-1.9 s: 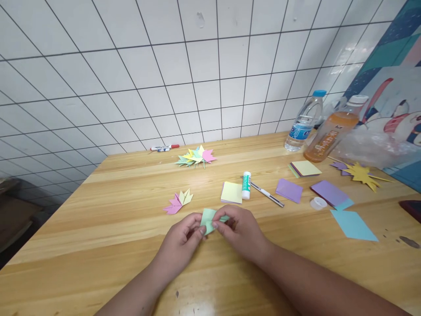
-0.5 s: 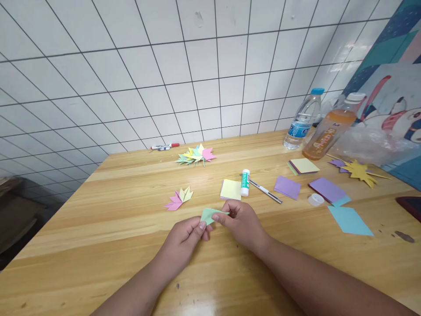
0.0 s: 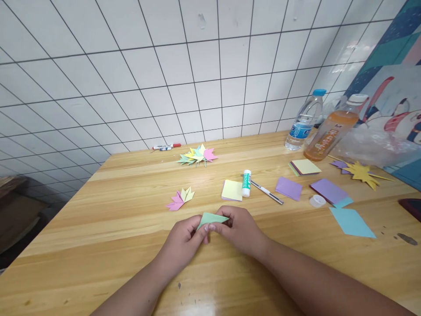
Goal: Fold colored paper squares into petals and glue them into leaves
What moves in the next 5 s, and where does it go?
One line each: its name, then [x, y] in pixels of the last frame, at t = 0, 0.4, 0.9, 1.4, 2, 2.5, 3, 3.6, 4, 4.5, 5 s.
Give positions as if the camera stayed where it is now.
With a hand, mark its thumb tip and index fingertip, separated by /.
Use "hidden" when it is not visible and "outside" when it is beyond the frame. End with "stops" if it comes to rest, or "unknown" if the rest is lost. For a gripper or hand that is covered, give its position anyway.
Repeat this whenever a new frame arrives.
left hand: [211, 225]/[207, 239] [211, 226]/[208, 239] [209, 222]/[209, 235] [209, 223]/[207, 232] [208, 223]/[197, 242] [209, 223]/[202, 239] [211, 227]/[202, 240] [207, 223]/[201, 236] [206, 222]/[201, 235] [209, 222]/[203, 238] [208, 220]/[205, 234]
right hand: [211, 227]/[218, 230] [213, 222]/[216, 226] [215, 218]/[219, 222] [216, 216]/[216, 224] [217, 214]/[215, 222] [215, 218]/[212, 224] [215, 217]/[213, 223] [215, 218]/[219, 223] [222, 204]/[217, 213] [216, 216]/[219, 224] [217, 213]/[221, 223]

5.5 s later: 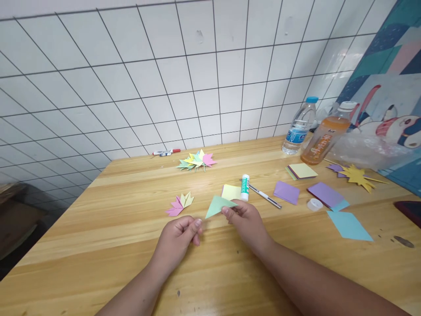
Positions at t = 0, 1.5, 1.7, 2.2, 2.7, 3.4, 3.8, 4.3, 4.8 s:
light green paper square: [217, 205] [206, 220] stops
left hand: [202, 218]/[201, 235] [199, 219]/[207, 219] [200, 219]/[207, 218] [202, 222]/[209, 219] [206, 223]/[208, 213] [209, 226]/[209, 218] [213, 231]/[212, 238] [213, 231]/[211, 238] [211, 229]/[208, 237]
right hand: [221, 210]/[224, 218] [216, 223]/[211, 213] [218, 221]/[210, 210] [222, 224]/[209, 225] [226, 230]/[208, 229] [213, 225]/[212, 225] [216, 219]/[217, 222] [214, 226]/[214, 229] [211, 231]/[210, 218]

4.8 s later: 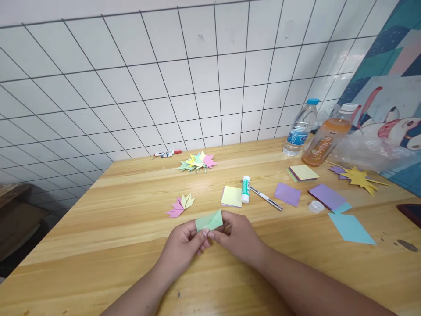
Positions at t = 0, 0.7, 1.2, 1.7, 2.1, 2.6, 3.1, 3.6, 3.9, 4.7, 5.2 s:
light green paper square: [210, 221] [211, 215] [217, 219] [217, 216] [216, 219] [219, 221] [217, 223] [220, 228] [219, 227] [217, 230] [218, 221]
left hand: [212, 230]/[209, 238] [207, 224]/[205, 235] [207, 227]/[205, 238] [208, 226]/[208, 224] [207, 225]/[204, 232] [205, 223]/[205, 227] [209, 227]/[208, 232] [208, 228]/[208, 231] [208, 229]/[208, 234] [211, 234]/[211, 241] [207, 228]/[208, 240]
right hand: [211, 232]/[211, 219] [220, 215]/[220, 223] [219, 223]/[217, 210] [221, 218]/[218, 209] [219, 221]/[216, 215] [218, 224]/[216, 213] [217, 230]/[213, 217] [214, 233]/[211, 216] [216, 230]/[211, 221] [217, 229]/[214, 230] [217, 225]/[216, 223]

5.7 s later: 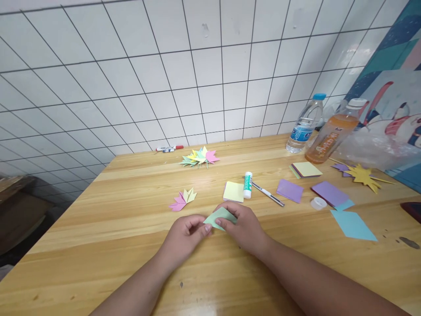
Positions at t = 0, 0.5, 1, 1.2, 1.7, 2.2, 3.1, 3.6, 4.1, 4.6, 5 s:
light green paper square: [219, 217] [218, 227] [218, 225] [218, 225] [218, 225] [217, 225] [219, 224] [218, 227] [218, 227] [218, 214] [219, 211]
left hand: [211, 224]/[211, 231] [210, 225]/[212, 236] [211, 223]/[210, 235] [212, 224]/[211, 235] [210, 223]/[211, 233] [207, 217]/[210, 231] [209, 222]/[211, 227] [209, 224]/[211, 230] [209, 224]/[210, 230] [207, 218]/[209, 222] [205, 217]/[207, 227]
right hand: [219, 220]/[216, 217] [221, 224]/[212, 225] [224, 224]/[214, 224] [224, 224]/[214, 225] [223, 223]/[214, 225] [225, 223]/[216, 225] [216, 221]/[215, 224] [217, 218]/[216, 224] [218, 217]/[216, 221] [219, 212]/[219, 215] [222, 208]/[221, 212]

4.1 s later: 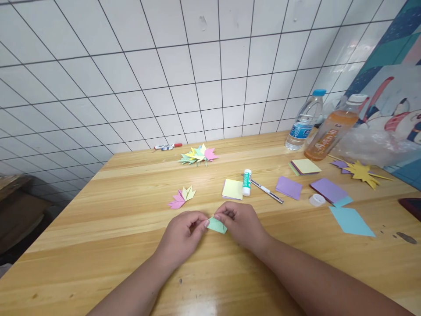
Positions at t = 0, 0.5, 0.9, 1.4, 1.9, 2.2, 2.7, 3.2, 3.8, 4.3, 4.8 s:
light green paper square: [217, 225] [217, 211] [218, 208] [210, 227] [212, 228] [212, 230] [215, 230] [217, 231] [213, 227] [215, 231] [210, 214]
left hand: [208, 221]/[209, 227] [206, 215]/[208, 219] [204, 214]/[206, 225] [208, 220]/[208, 221] [209, 220]/[205, 220] [208, 221]/[208, 220] [209, 219]/[207, 231] [210, 221]/[209, 231] [208, 218]/[207, 229] [211, 221]/[210, 232] [205, 212]/[209, 217]
right hand: [217, 214]/[215, 219] [218, 210]/[218, 213] [221, 205]/[220, 209] [214, 225]/[218, 229] [216, 219]/[214, 219] [219, 218]/[214, 219] [222, 220]/[216, 224] [215, 218]/[215, 223] [218, 212]/[216, 223] [215, 218]/[214, 224] [217, 222]/[207, 210]

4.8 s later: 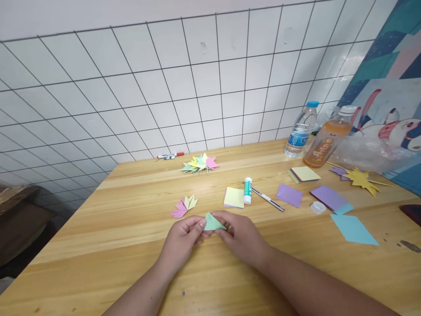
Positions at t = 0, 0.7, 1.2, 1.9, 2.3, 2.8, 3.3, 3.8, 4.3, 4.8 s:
light green paper square: [212, 223] [212, 227] [215, 236] [210, 236] [211, 236] [212, 236] [208, 237] [210, 231] [212, 228] [214, 232]
left hand: [208, 221]/[211, 226] [212, 225]/[214, 232] [212, 232]/[210, 244] [209, 241]/[215, 234] [209, 239]/[211, 223] [208, 241]/[212, 232] [203, 241]/[209, 223] [203, 231]/[203, 223] [205, 227]/[204, 235] [208, 225]/[205, 213]
right hand: [220, 231]/[209, 218] [221, 229]/[210, 226] [216, 229]/[216, 231] [214, 235]/[213, 240] [216, 230]/[215, 234] [215, 235]/[214, 239] [213, 237]/[213, 241] [214, 230]/[215, 235] [216, 224]/[219, 228] [219, 228]/[219, 231]

